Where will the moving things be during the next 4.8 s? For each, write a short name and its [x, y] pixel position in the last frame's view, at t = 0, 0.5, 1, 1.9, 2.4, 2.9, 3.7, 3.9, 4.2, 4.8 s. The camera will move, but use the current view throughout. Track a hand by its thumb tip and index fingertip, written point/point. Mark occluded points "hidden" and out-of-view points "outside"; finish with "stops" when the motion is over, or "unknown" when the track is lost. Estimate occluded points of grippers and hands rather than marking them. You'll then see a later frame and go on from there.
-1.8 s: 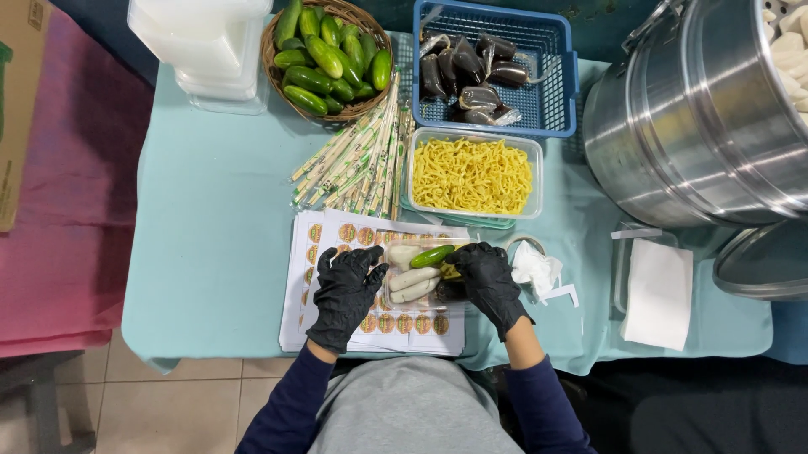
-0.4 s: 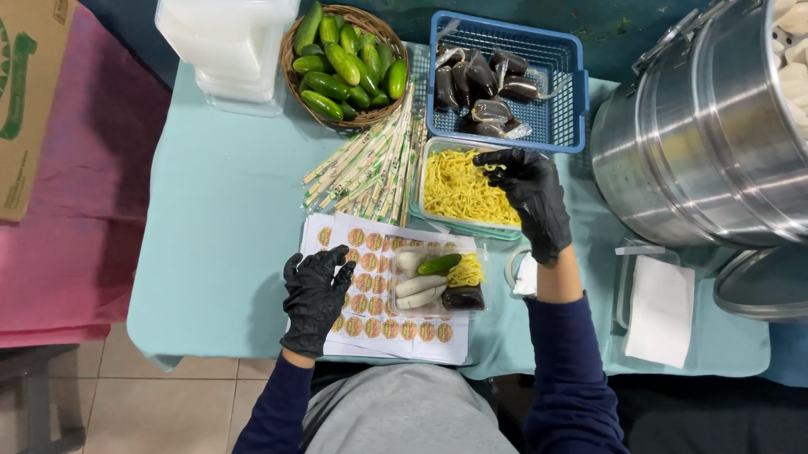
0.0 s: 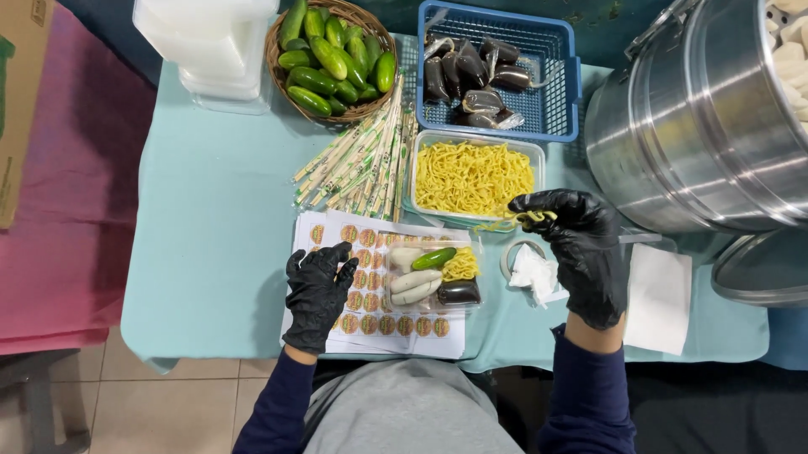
pinch of yellow noodles: [530, 217] [463, 262] [457, 263] [461, 264] [461, 264] [461, 264] hidden hidden hidden hidden
pinch of yellow noodles: hidden hidden hidden [436, 166] [474, 150] [519, 221] [480, 266] [486, 264] [455, 258] [465, 254]
left hand: [355, 266]/[351, 248] [364, 265]/[360, 248] [373, 269]/[368, 249] [354, 268]/[350, 250] [365, 270]/[362, 250] [369, 271]/[367, 251] [468, 280]/[469, 247] [456, 263]/[459, 248] [439, 246]/[437, 238] [455, 249]/[462, 224]
right hand: [509, 215]/[523, 197] [470, 257]/[467, 242] [462, 273]/[462, 264] [436, 174]/[434, 156] [469, 147]/[471, 132] [507, 215]/[511, 198] [490, 265]/[488, 251] [506, 263]/[508, 246] [535, 275]/[545, 260] [480, 269]/[485, 260]

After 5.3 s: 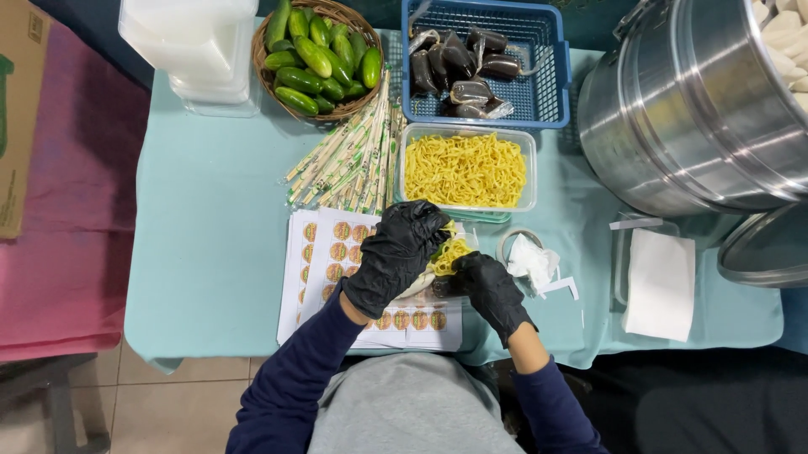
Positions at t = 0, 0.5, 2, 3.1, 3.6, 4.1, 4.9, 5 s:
pinch of yellow noodles: [451, 246] [451, 240] [461, 255] [461, 253] [466, 254] [449, 256] stops
left hand: [441, 260]/[448, 215] [432, 249]/[441, 217] [450, 253]/[452, 229] [454, 267]/[457, 251] [446, 267]/[447, 250] [435, 263]/[434, 244] [447, 258]/[442, 247] [438, 249]/[443, 243]
right hand: [450, 277]/[455, 257] [415, 272]/[430, 257] [466, 263]/[468, 248] [471, 258]/[475, 247] [485, 255]/[490, 245] [466, 255]/[462, 244] [452, 273]/[460, 246] [449, 267]/[458, 242]

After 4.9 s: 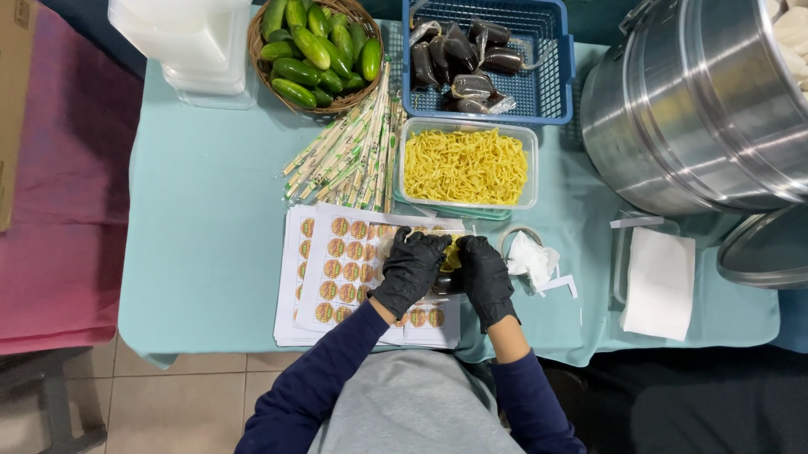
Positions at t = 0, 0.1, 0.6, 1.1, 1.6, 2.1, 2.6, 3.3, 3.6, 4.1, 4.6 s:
left hand: [445, 255]/[440, 244] [436, 247]/[442, 240] [417, 243]/[441, 245] [415, 245]/[439, 244] [429, 246]/[427, 247] [438, 261]/[436, 252] [445, 283]/[441, 256] [439, 249]/[447, 254] [461, 258]/[444, 254] [443, 256]/[429, 251] [432, 271]/[420, 243]
right hand: [451, 270]/[458, 243] [447, 264]/[457, 239] [464, 249]/[465, 235] [444, 257]/[459, 233] [468, 256]/[468, 244] [472, 270]/[476, 258] [447, 275]/[454, 259] [450, 262]/[453, 236] [455, 260]/[456, 241] [465, 260]/[465, 246] [465, 256]/[467, 244]

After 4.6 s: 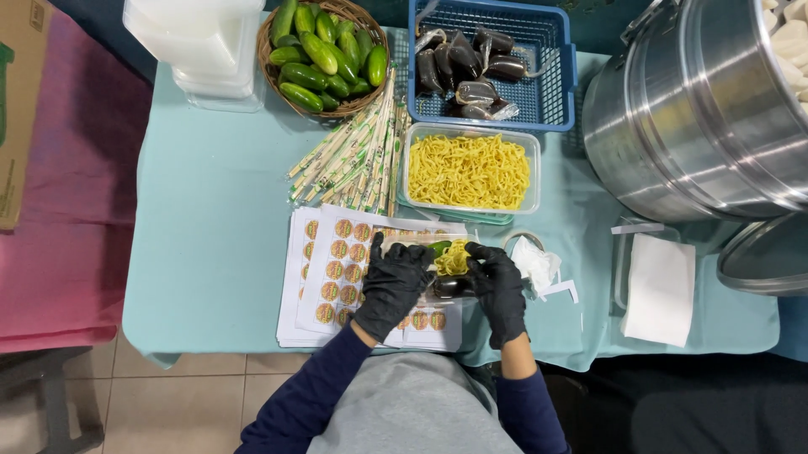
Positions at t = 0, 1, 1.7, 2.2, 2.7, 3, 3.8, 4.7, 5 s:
clear plastic lid: hidden hidden hidden [514, 269] [486, 261] [449, 266] [435, 258] stops
left hand: [435, 273]/[423, 246] [384, 267]/[377, 269] [388, 262]/[383, 260] [380, 263]/[375, 262] [396, 274]/[391, 249] [395, 282]/[410, 255] [411, 227]/[386, 211] [402, 230]/[396, 217] [402, 240]/[397, 219]
right hand: [468, 259]/[470, 247] [476, 266]/[481, 259] [481, 277]/[487, 270] [537, 268]/[533, 255] [481, 309]/[475, 298] [394, 316]/[399, 292] [477, 251]/[485, 245] [463, 274]/[468, 234] [466, 277]/[467, 233]

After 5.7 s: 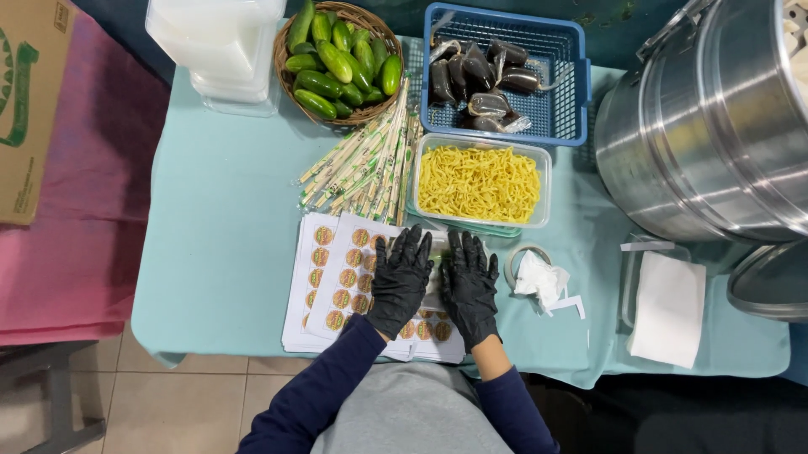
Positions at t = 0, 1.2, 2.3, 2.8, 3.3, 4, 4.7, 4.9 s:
left hand: [429, 269]/[428, 236] [440, 271]/[441, 240] [422, 266]/[416, 234] [414, 265]/[406, 231] [436, 271]/[425, 234] [432, 267]/[423, 232] [397, 261]/[384, 242] [403, 265]/[388, 243]
right hand: [448, 271]/[455, 235] [440, 271]/[444, 234] [444, 260]/[445, 230] [478, 238]/[470, 226] [438, 281]/[444, 242] [454, 274]/[475, 242] [478, 273]/[497, 265] [496, 279]/[495, 276]

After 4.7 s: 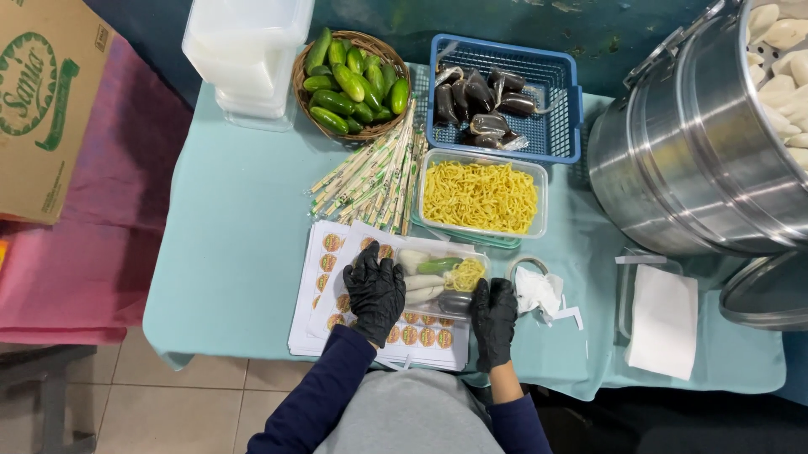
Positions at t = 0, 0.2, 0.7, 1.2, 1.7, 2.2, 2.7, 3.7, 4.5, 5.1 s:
clear plastic meal box with dumplings, cucumber and sauce: [439, 280] [448, 282] [330, 208] [264, 161] stops
clear plastic lid: [439, 279] [448, 281] [330, 206] [264, 159] stops
empty clear plastic container: [246, 34] [246, 34] [246, 34] [246, 34] [246, 34] [251, 11] [251, 6] [251, 5] [461, 227] [448, 282]
left hand: [400, 265]/[389, 247] [407, 268]/[392, 248] [297, 221]/[283, 208] [232, 163]/[215, 165] [273, 74]/[236, 21] [282, 50]/[279, 6] [272, 24]/[272, 21] [272, 11]/[273, 11] [443, 284]/[457, 277] [390, 206]/[389, 191]
right hand: [478, 280]/[497, 274] [496, 284]/[495, 283] [476, 289]/[468, 278] [487, 295]/[476, 285] [492, 294]/[482, 283] [488, 293]/[481, 284] [483, 293]/[478, 283] [481, 293]/[474, 285] [508, 284]/[491, 257] [485, 289]/[490, 264]

